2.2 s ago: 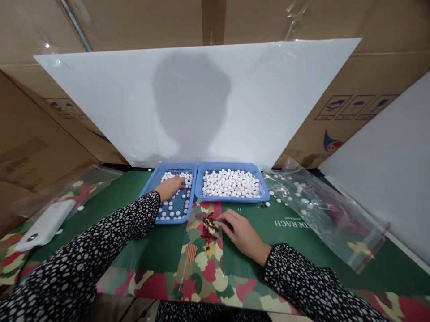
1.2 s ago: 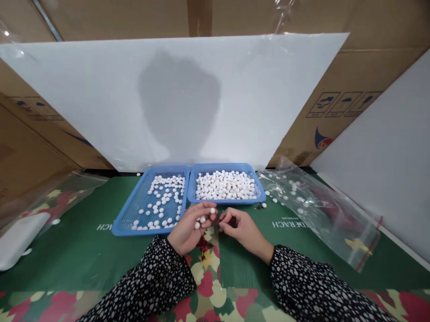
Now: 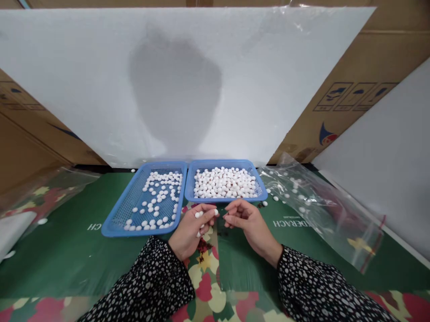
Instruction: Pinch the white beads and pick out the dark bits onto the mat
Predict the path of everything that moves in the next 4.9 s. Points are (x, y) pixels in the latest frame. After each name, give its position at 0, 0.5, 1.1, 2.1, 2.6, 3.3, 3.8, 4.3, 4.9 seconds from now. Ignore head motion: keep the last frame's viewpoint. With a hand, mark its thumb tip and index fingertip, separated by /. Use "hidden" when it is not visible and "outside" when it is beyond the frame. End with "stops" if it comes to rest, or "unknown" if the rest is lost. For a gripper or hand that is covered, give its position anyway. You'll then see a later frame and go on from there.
handful of white beads: (201, 217) (201, 218) (201, 217) (202, 220) (202, 226) (204, 227) (205, 225) (205, 223) (204, 220)
left hand: (218, 209)/(216, 211) (217, 208)/(217, 214) (220, 212)/(217, 215) (211, 202)/(212, 211) (212, 206)/(216, 213) (216, 208)/(218, 209) (220, 212)/(215, 218) (223, 217)/(212, 223) (215, 207)/(213, 218)
right hand: (224, 217)/(227, 214) (221, 218)/(222, 218) (221, 218)/(222, 219) (236, 194)/(231, 187) (228, 227)/(228, 232) (223, 217)/(222, 218) (220, 219)/(222, 222) (220, 222)/(214, 217) (221, 236)/(220, 235)

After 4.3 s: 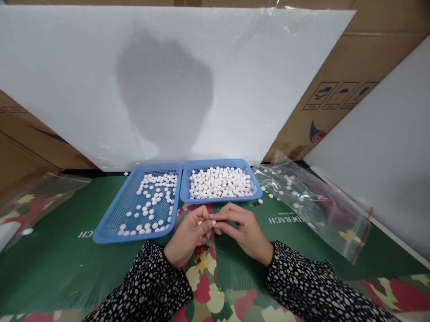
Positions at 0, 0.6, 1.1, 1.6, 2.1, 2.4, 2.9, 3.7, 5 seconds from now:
left hand: (219, 217)/(209, 225) (210, 208)/(209, 219) (217, 215)/(213, 218) (217, 217)/(217, 219) (214, 222)/(214, 227) (212, 219)/(213, 224) (216, 221)/(217, 225) (216, 217)/(212, 225) (210, 219)/(210, 225)
right hand: (216, 223)/(210, 218) (218, 237)/(217, 235) (220, 214)/(222, 217) (218, 215)/(220, 220) (214, 224)/(219, 226) (216, 222)/(222, 227) (217, 215)/(223, 222) (217, 223)/(210, 218) (216, 220)/(213, 218)

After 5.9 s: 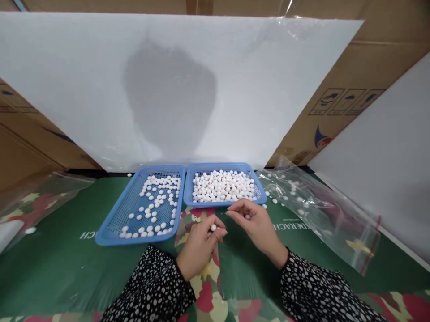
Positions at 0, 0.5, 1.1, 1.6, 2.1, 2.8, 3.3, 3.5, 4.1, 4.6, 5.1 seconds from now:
handful of white beads: (213, 228) (209, 221) (209, 221) (208, 222) (197, 231) (206, 218) (206, 226) (205, 227) (202, 228) (198, 227) (193, 226)
left hand: (226, 230)/(224, 234) (218, 216)/(217, 219) (221, 217)/(216, 223) (219, 218)/(217, 224) (203, 205)/(205, 217) (214, 214)/(210, 217) (220, 219)/(215, 223) (220, 220)/(214, 223) (217, 220)/(210, 224) (199, 205)/(197, 217) (206, 216)/(202, 219)
right hand: (230, 211)/(230, 213) (226, 218)/(228, 218) (221, 224)/(223, 224) (220, 224)/(222, 227) (217, 201)/(210, 196) (217, 223)/(215, 227) (222, 217)/(220, 217) (221, 218)/(219, 218) (218, 222)/(214, 223) (207, 193)/(207, 187) (207, 234)/(200, 238)

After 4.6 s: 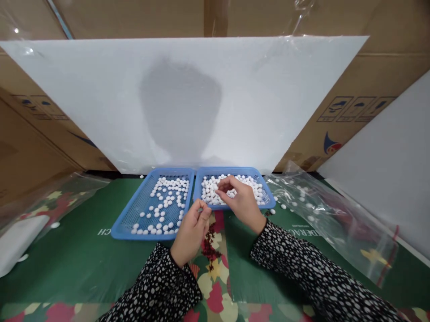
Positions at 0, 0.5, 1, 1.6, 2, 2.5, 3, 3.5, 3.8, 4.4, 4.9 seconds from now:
handful of white beads: (209, 227) (205, 225) (206, 217) (209, 219) (208, 220) (207, 221) (199, 216) (213, 218) (215, 218) (216, 220) (196, 231)
left hand: (210, 205)/(207, 217) (217, 217)/(212, 219) (214, 209)/(212, 220) (217, 211)/(216, 222) (219, 215)/(215, 224) (214, 210)/(213, 218) (204, 206)/(207, 214) (216, 214)/(216, 215) (218, 215)/(216, 218) (220, 218)/(218, 221) (205, 202)/(211, 204)
right hand: (217, 194)/(217, 189) (216, 235)/(209, 239) (225, 223)/(225, 221) (222, 227)/(222, 229) (220, 227)/(223, 231) (220, 226)/(216, 219) (217, 226)/(210, 225) (222, 220)/(221, 221) (221, 221)/(222, 223) (221, 223)/(223, 225) (225, 204)/(219, 194)

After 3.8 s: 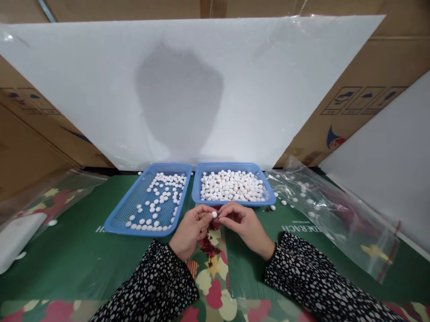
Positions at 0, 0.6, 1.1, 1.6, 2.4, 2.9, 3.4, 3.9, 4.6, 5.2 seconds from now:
handful of white beads: (214, 215) (215, 217) (194, 229) (203, 227) hidden hidden hidden hidden hidden hidden
white bead: hidden hidden hidden hidden (208, 210) (208, 211) (211, 212) (217, 218) (217, 219) hidden
left hand: (216, 212)/(214, 214) (219, 215)/(216, 217) (203, 199)/(209, 201) (210, 215)/(211, 208) (212, 209)/(213, 206) (209, 204)/(214, 211) (214, 210)/(214, 210) (221, 218)/(218, 219) (221, 220)/(214, 222) (208, 207)/(208, 207)
right hand: (220, 218)/(220, 220) (219, 220)/(221, 222) (224, 201)/(217, 191) (210, 223)/(207, 222) (220, 233)/(218, 233) (221, 227)/(216, 229) (221, 228)/(220, 233) (225, 213)/(225, 214) (219, 221)/(218, 219) (222, 198)/(219, 194)

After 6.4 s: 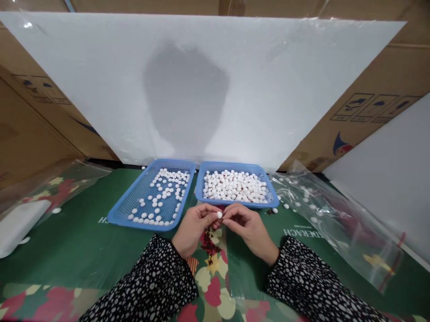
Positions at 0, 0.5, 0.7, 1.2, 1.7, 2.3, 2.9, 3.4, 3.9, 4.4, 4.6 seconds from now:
white bead: (219, 215) (220, 217) (220, 218) (227, 215) (222, 184) hidden hidden hidden hidden hidden hidden
handful of white beads: hidden hidden hidden hidden hidden (175, 186) (169, 181) (185, 184) (216, 219) (217, 211) (216, 211)
left hand: (222, 212)/(222, 214) (224, 216)/(221, 217) (223, 216)/(221, 218) (205, 208)/(202, 209) (166, 201)/(167, 187) (179, 195)/(179, 188) (172, 174)/(174, 176) (189, 174)/(188, 182) (229, 204)/(232, 203) (230, 208)/(229, 207) (232, 210)/(227, 211)
right hand: (225, 220)/(225, 221) (224, 219)/(225, 222) (224, 219)/(224, 217) (227, 216)/(225, 213) (223, 185)/(222, 185) (231, 185)/(224, 181) (219, 219)/(212, 216) (225, 218)/(226, 223) (236, 211)/(238, 213) (235, 215)/(235, 215) (235, 216)/(235, 216)

